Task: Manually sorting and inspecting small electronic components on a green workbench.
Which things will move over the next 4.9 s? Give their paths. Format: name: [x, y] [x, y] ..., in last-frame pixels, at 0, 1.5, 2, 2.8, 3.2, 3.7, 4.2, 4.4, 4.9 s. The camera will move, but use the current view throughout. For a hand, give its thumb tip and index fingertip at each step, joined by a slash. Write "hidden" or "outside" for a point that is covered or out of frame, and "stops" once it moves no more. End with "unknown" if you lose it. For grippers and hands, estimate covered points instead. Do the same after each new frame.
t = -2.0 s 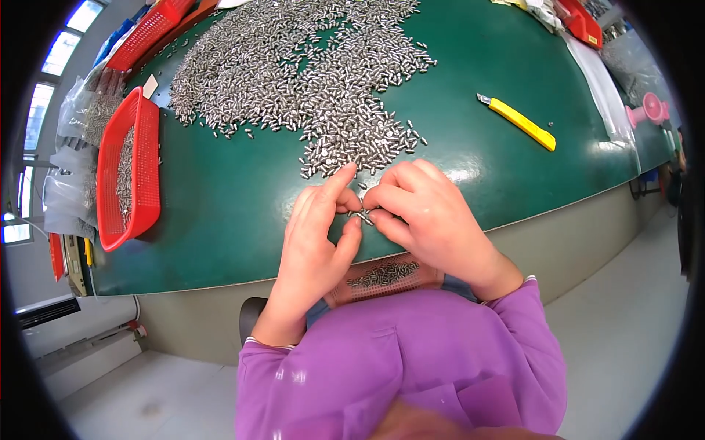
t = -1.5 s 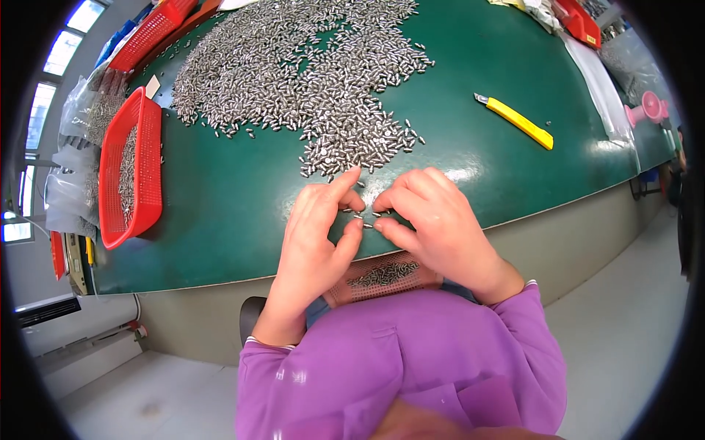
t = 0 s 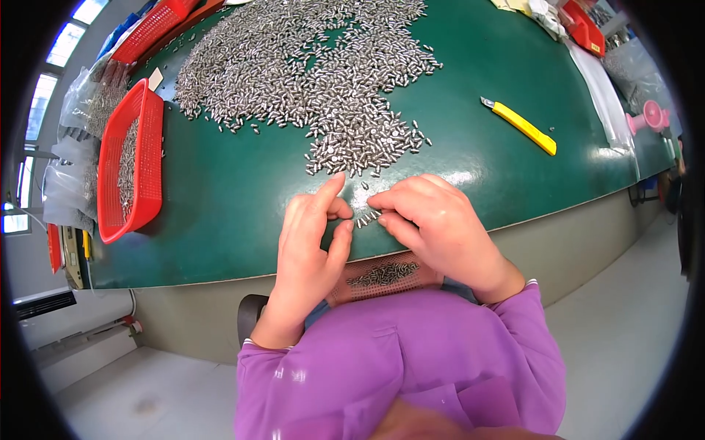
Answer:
right hand: [389, 220]/[380, 205] [373, 221]/[374, 212] [375, 224]/[378, 217] [375, 220]/[373, 207] [379, 222]/[374, 204] [391, 214]/[386, 207] [388, 211]/[388, 201] [385, 216]/[389, 205] [382, 224]/[385, 208]

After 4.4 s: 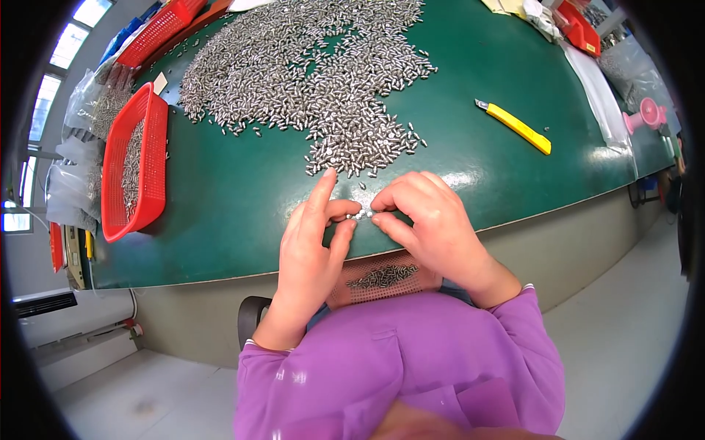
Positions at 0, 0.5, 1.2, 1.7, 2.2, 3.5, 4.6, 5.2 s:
left hand: [343, 221]/[330, 167] [347, 225]/[329, 168] [348, 224]/[336, 170] [350, 223]/[342, 170] [346, 244]/[335, 186] [344, 201]/[325, 143] [347, 208]/[327, 148] [349, 211]/[330, 148]
right hand: [383, 215]/[386, 205] [380, 223]/[382, 207] [384, 214]/[383, 205] [373, 224]/[374, 206] [390, 234]/[389, 215] [371, 201]/[365, 185] [368, 206]/[376, 200] [372, 207]/[378, 200]

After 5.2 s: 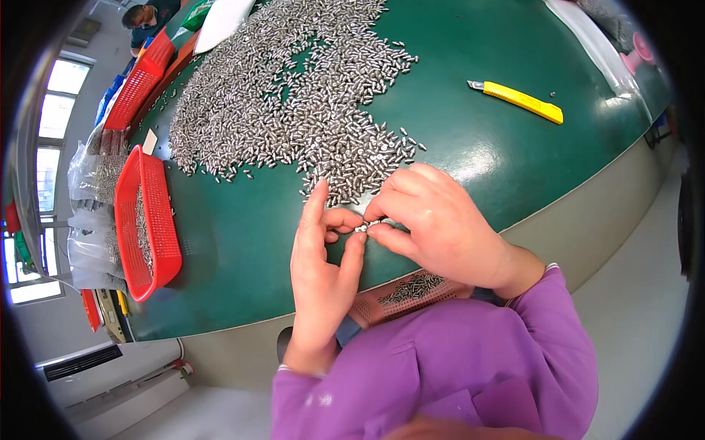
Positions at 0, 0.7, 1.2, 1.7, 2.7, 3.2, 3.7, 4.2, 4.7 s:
right hand: [382, 229]/[385, 220] [379, 224]/[383, 217] [377, 224]/[379, 214] [378, 224]/[378, 216] [377, 217]/[377, 210] [372, 232]/[353, 224] [373, 237]/[355, 216] [373, 236]/[354, 215] [368, 236]/[352, 212]

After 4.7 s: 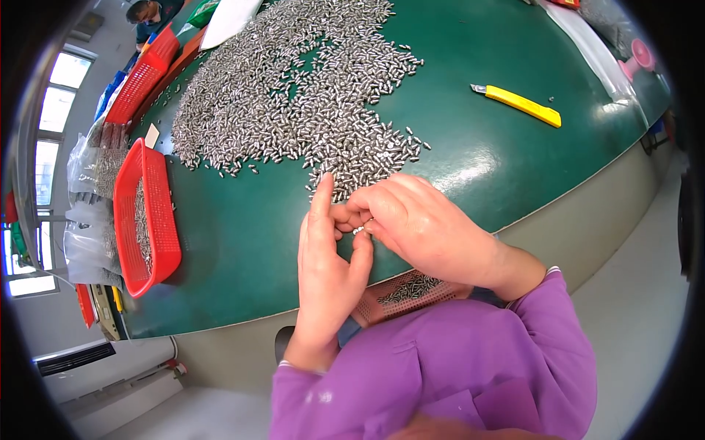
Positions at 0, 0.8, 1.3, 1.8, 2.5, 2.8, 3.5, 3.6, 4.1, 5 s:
small bunch of silver components: [359, 229] [363, 227] [359, 230] [366, 225] [367, 230] [373, 248] hidden hidden hidden hidden
small bunch of silver components: hidden hidden hidden hidden hidden hidden [347, 197] [356, 202] [371, 221] [375, 227]
left hand: [362, 234]/[326, 175] [360, 235]/[324, 172] [356, 237]/[319, 172] [355, 238]/[317, 173] [342, 234]/[317, 173] [357, 256]/[338, 197] [340, 216]/[309, 172] [349, 219]/[323, 174] [363, 235]/[346, 186] [362, 236]/[351, 186]
right hand: [371, 232]/[357, 207] [377, 222]/[370, 202] [377, 235]/[374, 220] [381, 228]/[372, 216] [386, 218]/[360, 202] [390, 242]/[370, 236] [379, 206]/[371, 185] [379, 210]/[367, 190] [390, 218]/[387, 208] [390, 226]/[393, 220]

